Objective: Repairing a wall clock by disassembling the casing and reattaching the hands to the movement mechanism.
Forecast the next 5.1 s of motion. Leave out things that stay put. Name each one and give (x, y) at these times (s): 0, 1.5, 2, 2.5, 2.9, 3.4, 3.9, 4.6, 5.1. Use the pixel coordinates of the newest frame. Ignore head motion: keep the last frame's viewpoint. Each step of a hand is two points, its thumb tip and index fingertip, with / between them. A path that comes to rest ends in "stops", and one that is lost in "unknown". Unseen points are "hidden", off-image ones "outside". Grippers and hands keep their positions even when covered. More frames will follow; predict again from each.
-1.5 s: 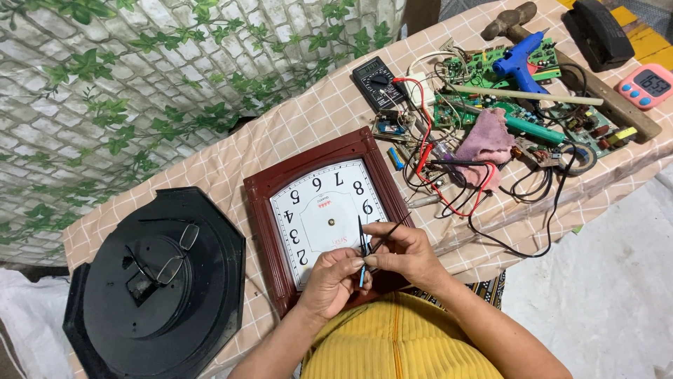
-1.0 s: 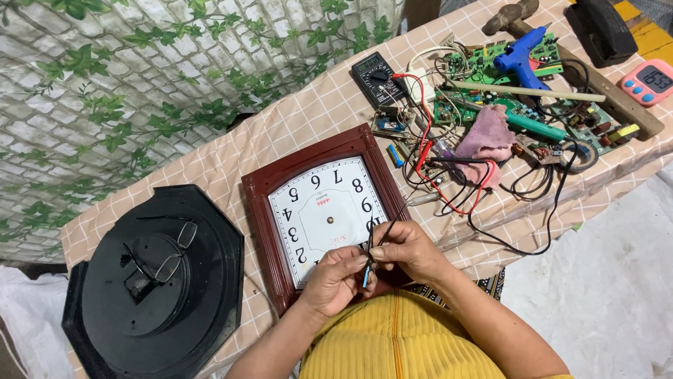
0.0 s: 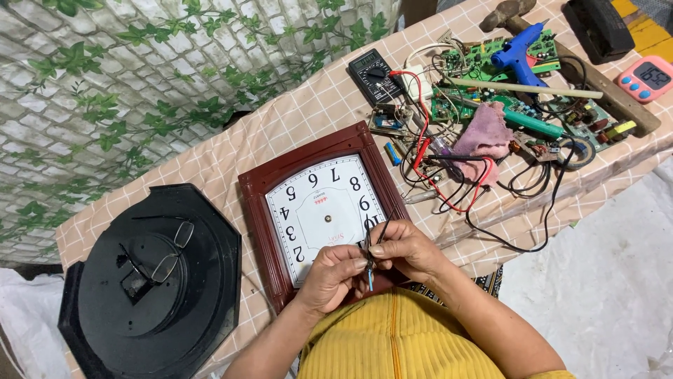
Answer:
set of thin clock hands: (369, 249) (376, 247) (374, 259) (373, 272) (372, 276) (373, 273) (361, 254) (337, 226) (327, 207)
left hand: (365, 264)/(368, 265) (365, 259)/(368, 251) (364, 264)/(371, 255) (366, 273)/(373, 267) (366, 274)/(374, 272) (369, 272)/(376, 274) (353, 248)/(355, 252) (327, 224)/(329, 229) (325, 211)/(326, 206)
right hand: (374, 251)/(374, 245) (387, 235)/(386, 231) (382, 262)/(382, 256) (386, 287)/(381, 279) (384, 289)/(382, 285) (385, 288)/(380, 282) (397, 255)/(387, 243) (392, 243)/(391, 234) (391, 242)/(390, 238)

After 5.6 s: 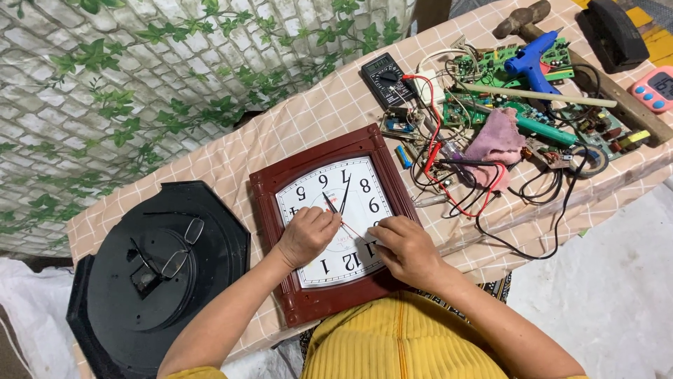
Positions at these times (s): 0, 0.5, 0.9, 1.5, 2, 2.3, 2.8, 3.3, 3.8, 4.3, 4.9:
left hand: (335, 223)/(338, 219) (334, 229)/(337, 219) (334, 227)/(337, 218) (332, 231)/(331, 208) (333, 235)/(327, 228) (332, 234)/(326, 229) (330, 234)/(326, 230) (331, 233)/(328, 228) (329, 232)/(329, 224) (326, 231)/(326, 224) (330, 236)/(329, 219)
right hand: (373, 244)/(370, 232) (353, 249)/(350, 230) (346, 248)/(343, 227) (348, 229)/(344, 226) (350, 219)/(340, 207) (344, 217)/(338, 208) (332, 227)/(342, 222) (335, 223)/(343, 223) (333, 224)/(339, 222) (336, 229)/(339, 228) (340, 236)/(342, 231)

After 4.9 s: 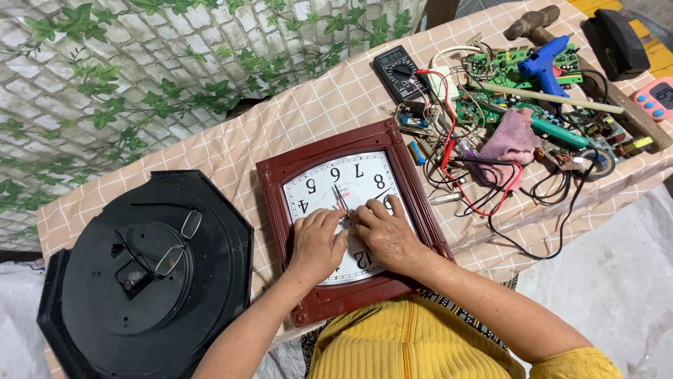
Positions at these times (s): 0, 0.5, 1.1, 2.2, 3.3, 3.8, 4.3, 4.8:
left hand: (346, 233)/(344, 216) (348, 228)/(350, 218) (336, 229)/(348, 214) (348, 225)/(347, 211) (352, 224)/(350, 211) (351, 222)/(353, 211) stops
right hand: (356, 234)/(358, 229) (362, 236)/(357, 227) (410, 253)/(411, 230) (412, 249)/(412, 235) stops

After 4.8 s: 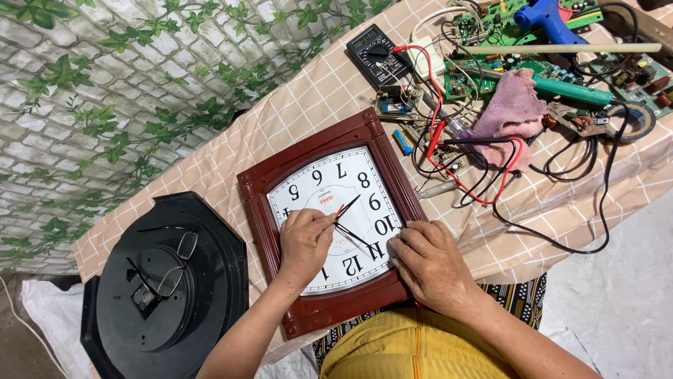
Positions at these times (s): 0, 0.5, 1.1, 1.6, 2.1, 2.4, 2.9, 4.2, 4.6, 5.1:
set of thin clock hands: (338, 221) (336, 220) (337, 222) (330, 220) (329, 220) (327, 224) (322, 228) (321, 224) (322, 221) (329, 224)
left hand: (331, 226)/(335, 217) (333, 226)/(335, 214) (328, 228)/(334, 221) (328, 231)/(332, 222) (327, 233)/(331, 219) (320, 238)/(315, 210) (320, 241)/(318, 233) (321, 235)/(319, 232) (316, 227)/(318, 229) (316, 225)/(318, 227)
right hand: (392, 257)/(390, 243) (390, 257)/(389, 243) (375, 241)/(364, 233) (348, 234)/(337, 224) (344, 234)/(341, 229) (342, 234)/(341, 230) (326, 221)/(333, 222) (328, 225)/(327, 225) (331, 224)/(332, 224) (333, 226)/(333, 223)

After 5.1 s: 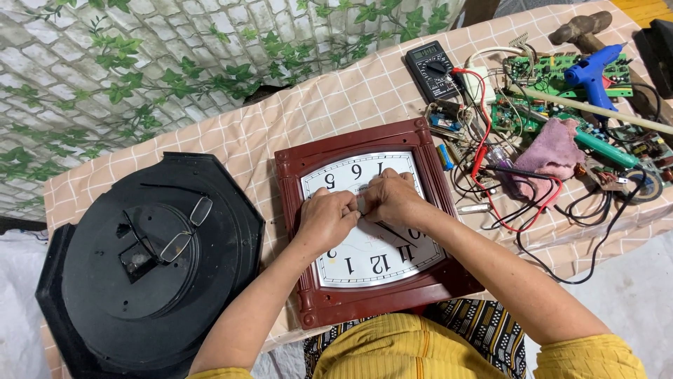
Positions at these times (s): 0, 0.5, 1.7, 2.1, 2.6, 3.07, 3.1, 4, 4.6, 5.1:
set of thin clock hands: (365, 216) (367, 215) (368, 219) (369, 218) (367, 221) (376, 233) (378, 235) (398, 252) (392, 247) (380, 234)
left hand: (356, 214)/(356, 217) (355, 217)/(357, 214) (360, 224)/(359, 217) (361, 223)/(359, 221) (363, 226)/(360, 225) (368, 238)/(368, 234) (369, 241)/(369, 234) (388, 253)/(389, 258) (387, 253)/(385, 244) (378, 234)/(370, 239)
right hand: (365, 219)/(368, 217) (364, 218)/(370, 215) (379, 226)/(381, 217) (376, 227)/(376, 218) (370, 225)/(374, 222) (382, 230)/(384, 232) (386, 230)/(386, 233) (412, 254)/(406, 249) (396, 247)/(397, 240) (379, 238)/(386, 233)

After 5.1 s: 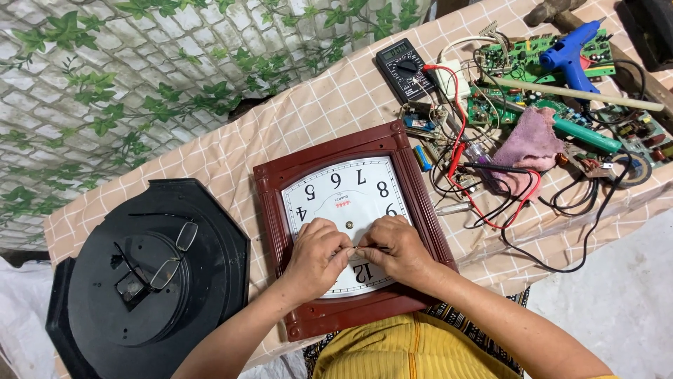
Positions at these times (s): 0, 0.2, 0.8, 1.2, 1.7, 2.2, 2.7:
set of thin clock hands: (355, 248) (356, 246) (350, 238) (350, 243) (354, 243) (407, 241) (454, 224)
left hand: (352, 249)/(345, 254) (350, 250)/(346, 253) (345, 239)/(344, 243) (346, 240)/(348, 242) (344, 230)/(351, 243) (280, 247)/(253, 219) (253, 219)/(267, 210)
right hand: (356, 251)/(363, 246) (357, 251)/(360, 241) (356, 244)/(354, 242) (355, 246)/(354, 245) (362, 248)/(357, 246) (413, 246)/(407, 241) (457, 236)/(453, 228)

